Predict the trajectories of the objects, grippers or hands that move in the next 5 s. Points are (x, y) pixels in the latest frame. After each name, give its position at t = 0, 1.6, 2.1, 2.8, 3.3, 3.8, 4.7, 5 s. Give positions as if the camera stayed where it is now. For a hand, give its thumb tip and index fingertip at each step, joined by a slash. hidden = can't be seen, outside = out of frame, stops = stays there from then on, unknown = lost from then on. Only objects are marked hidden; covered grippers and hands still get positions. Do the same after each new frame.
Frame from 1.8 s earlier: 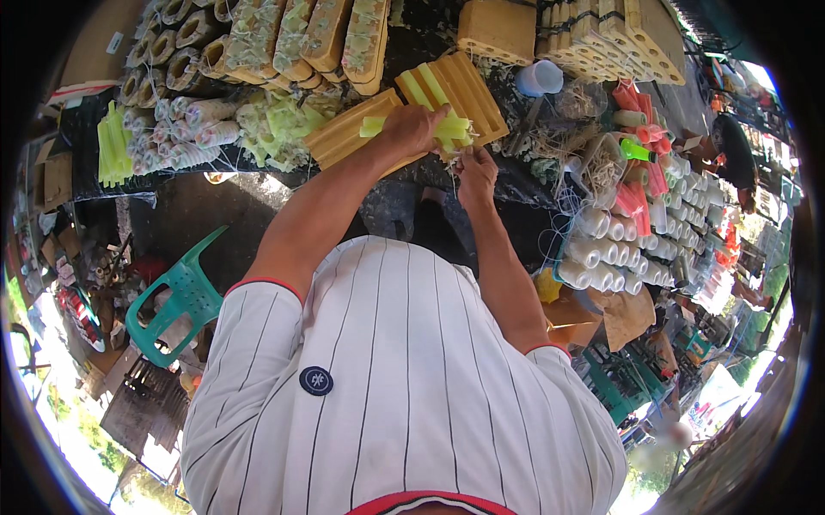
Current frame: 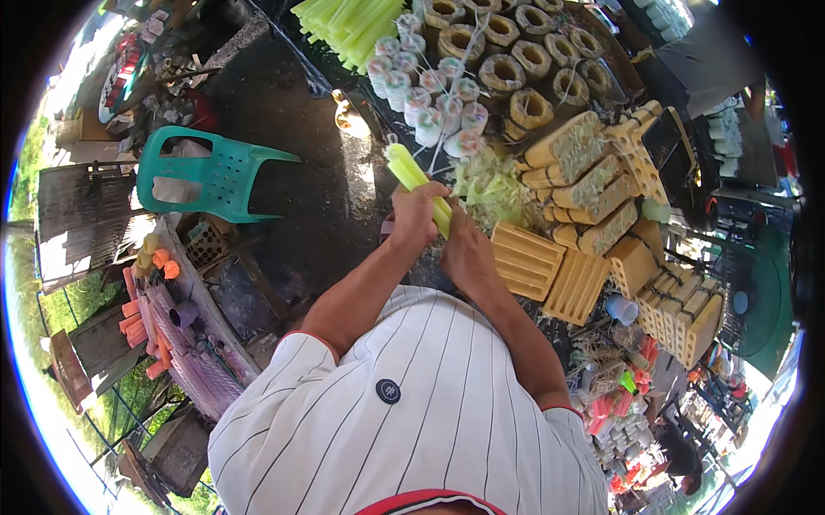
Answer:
yellow grooved candle mold half: (525, 261) (525, 261) (521, 260) (571, 281) (560, 283) (562, 284) (593, 297) (596, 247)
left hand: (443, 188)/(429, 176) (381, 110)/(374, 96) (485, 274)/(489, 263) (541, 268)/(558, 244) (549, 234)/(547, 232) (538, 255)/(550, 248) (550, 276)/(555, 262) (565, 232)/(567, 216)
right hand: (451, 239)/(456, 206) (496, 309)/(494, 312) (543, 268)/(548, 273) (562, 289)/(575, 272) (552, 287)/(564, 278) (551, 287)/(562, 276) (584, 293)/(615, 284) (543, 282)/(570, 278)

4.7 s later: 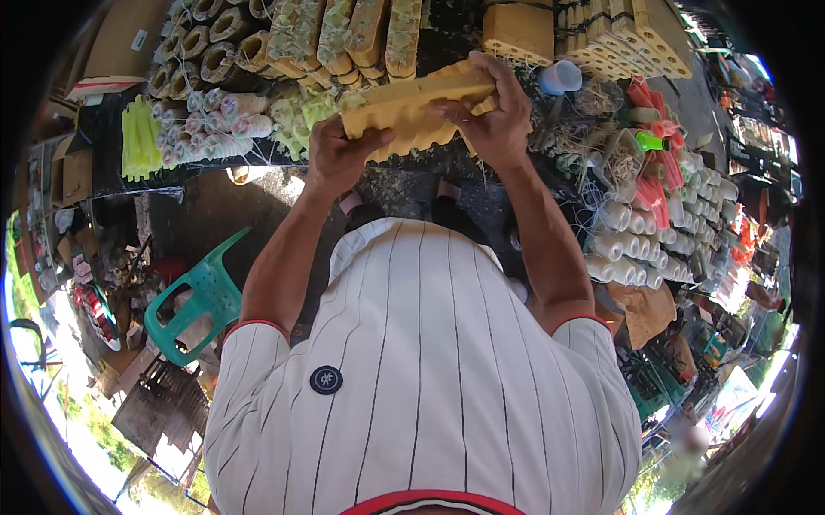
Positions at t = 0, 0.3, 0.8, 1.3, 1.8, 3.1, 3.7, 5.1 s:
yellow grooved candle mold half: (415, 109) (343, 76) (336, 83) (336, 75) (365, 151) (423, 153) (452, 154) (419, 154)
yellow grooved candle mold half: (485, 113) (485, 113) (485, 113) (485, 113) (479, 102) (528, 79) (555, 47) (501, 106)
left hand: (391, 136)/(384, 120) (327, 98)/(319, 85) (321, 107)/(310, 91) (328, 114)/(313, 101) (337, 161)/(331, 147) (404, 170)/(386, 173) (516, 50)/(512, 48) (409, 177)/(398, 180)
right hand: (435, 112)/(465, 66) (421, 141)/(445, 110) (392, 130)/(396, 92) (355, 147)/(354, 105) (516, 124)/(533, 123) (549, 62)/(536, 53) (499, 90)/(528, 51) (504, 111)/(511, 100)

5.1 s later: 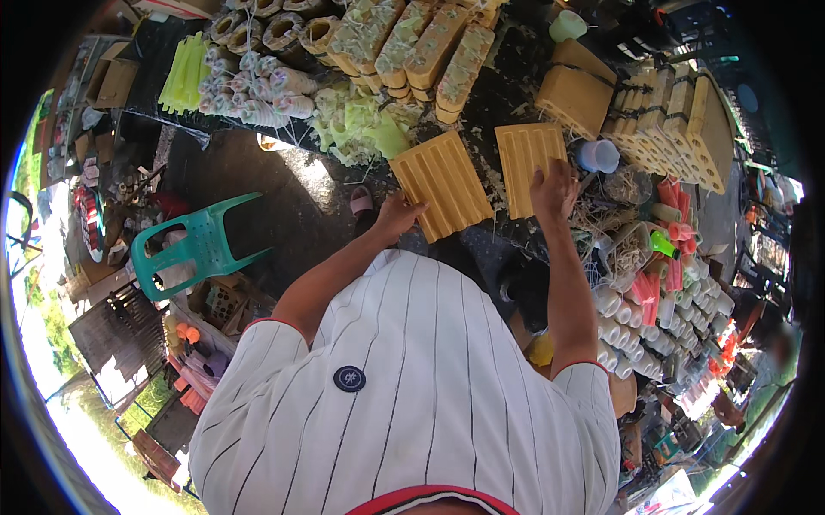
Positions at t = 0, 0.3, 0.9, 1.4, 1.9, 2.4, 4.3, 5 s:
white wick string: hidden hidden hidden (274, 81) (283, 69) (314, 77) (462, 150) (436, 112)
left hand: (424, 204)/(413, 202) (425, 202)/(415, 199) (370, 167)/(358, 165) (314, 215)/(308, 211) (274, 187)/(269, 176) (280, 58)/(249, 38) (454, 148)/(459, 168) (406, 136)/(418, 141)
right hand: (534, 171)/(545, 163) (476, 182)/(486, 174) (463, 183)/(469, 175) (286, 83)/(285, 77) (291, 75)/(294, 71) (324, 39)/(329, 36) unknown

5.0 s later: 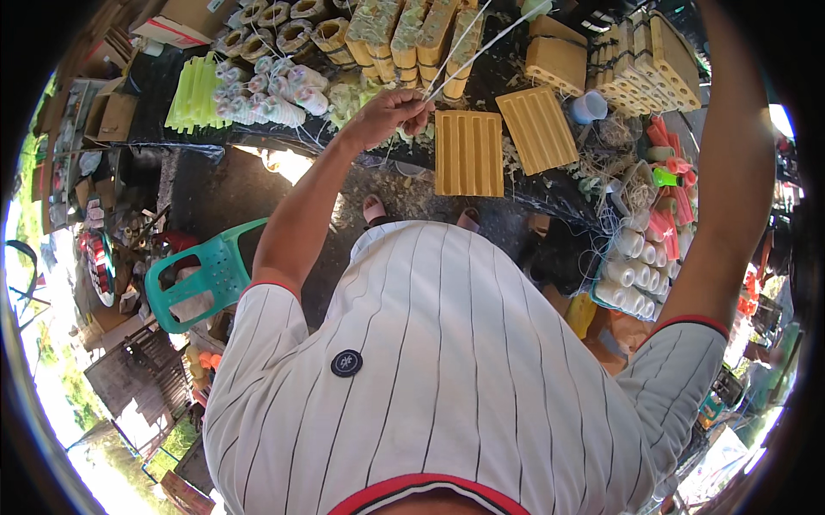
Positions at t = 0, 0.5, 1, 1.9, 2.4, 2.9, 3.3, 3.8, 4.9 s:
white wick string: (445, 80) (418, 64) (482, 26) (439, 10) (419, 4) (443, 2) (439, 168) (439, 172) (437, 135)
small knife: hidden hidden hidden hidden hidden hidden (605, 140) (593, 130) (468, 146)
left hand: (423, 104)/(433, 108) (400, 112)/(410, 108) (487, 12)/outside (442, 76)/(452, 93) (366, 136)/(354, 87) (436, 48)/(451, 25) (431, 161)/(429, 159) (434, 170)/(433, 171) (432, 130)/(425, 125)

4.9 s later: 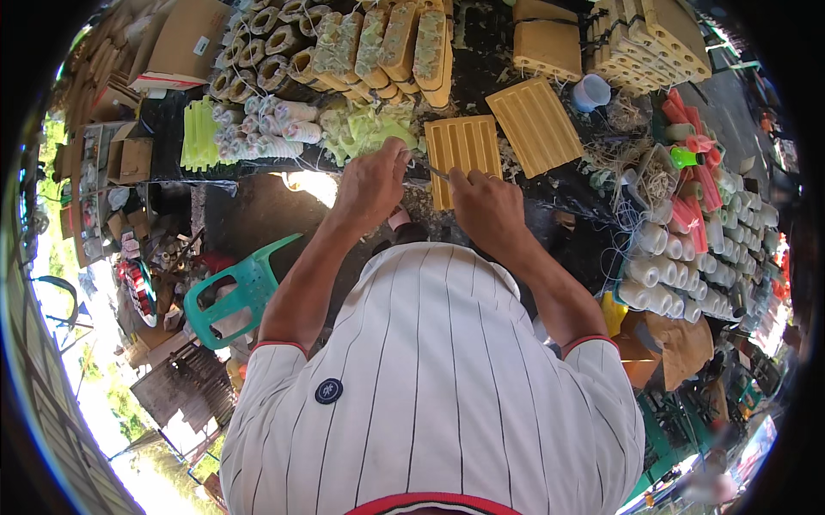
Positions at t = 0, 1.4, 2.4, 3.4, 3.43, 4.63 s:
white wick string: (410, 160) (383, 170) (504, 282) (459, 149) (461, 149) (480, 165)
left hand: (404, 156)/(397, 152) (368, 156)/(365, 162) (427, 162)/(420, 100) (395, 81)/(414, 75) (395, 82)/(414, 75) (462, 120)/(475, 113)
right hand: (462, 190)/(464, 185) (389, 178)/(388, 175) (516, 253)/(515, 252) (517, 173)/(509, 183) (520, 178)/(512, 189) (489, 208)/(483, 216)

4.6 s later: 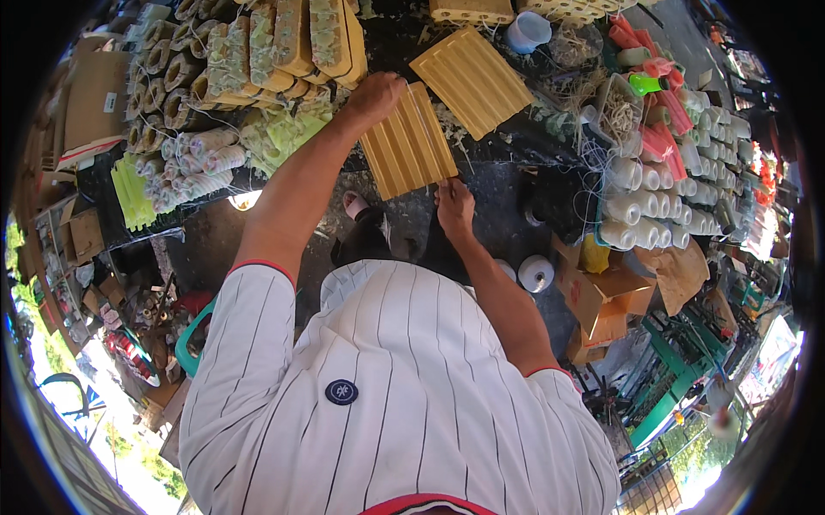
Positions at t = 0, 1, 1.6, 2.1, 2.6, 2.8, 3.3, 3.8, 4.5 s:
yellow grooved candle mold half: (406, 142) (416, 152) (412, 146) (374, 156) (367, 153) stops
white wick string: (423, 135) (427, 144) (419, 140) (379, 152) (379, 140) (376, 140) (373, 144) (375, 145) (378, 133)
left hand: (392, 92)/(404, 81) (376, 117)/(380, 108) (373, 112)/(377, 99) (331, 131)/(339, 116) (323, 121)/(331, 103) (325, 120)/(333, 105) (325, 117)/(325, 103) (330, 110)/(323, 102) (325, 134)/(326, 114)
right hand: (443, 179)/(439, 188) (475, 174)/(472, 182) (468, 161)/(457, 166) (418, 167)/(414, 173) (427, 167)/(433, 168) (418, 173)/(426, 170) (409, 190)/(416, 185) (423, 180)/(426, 178) (426, 168)/(434, 158)

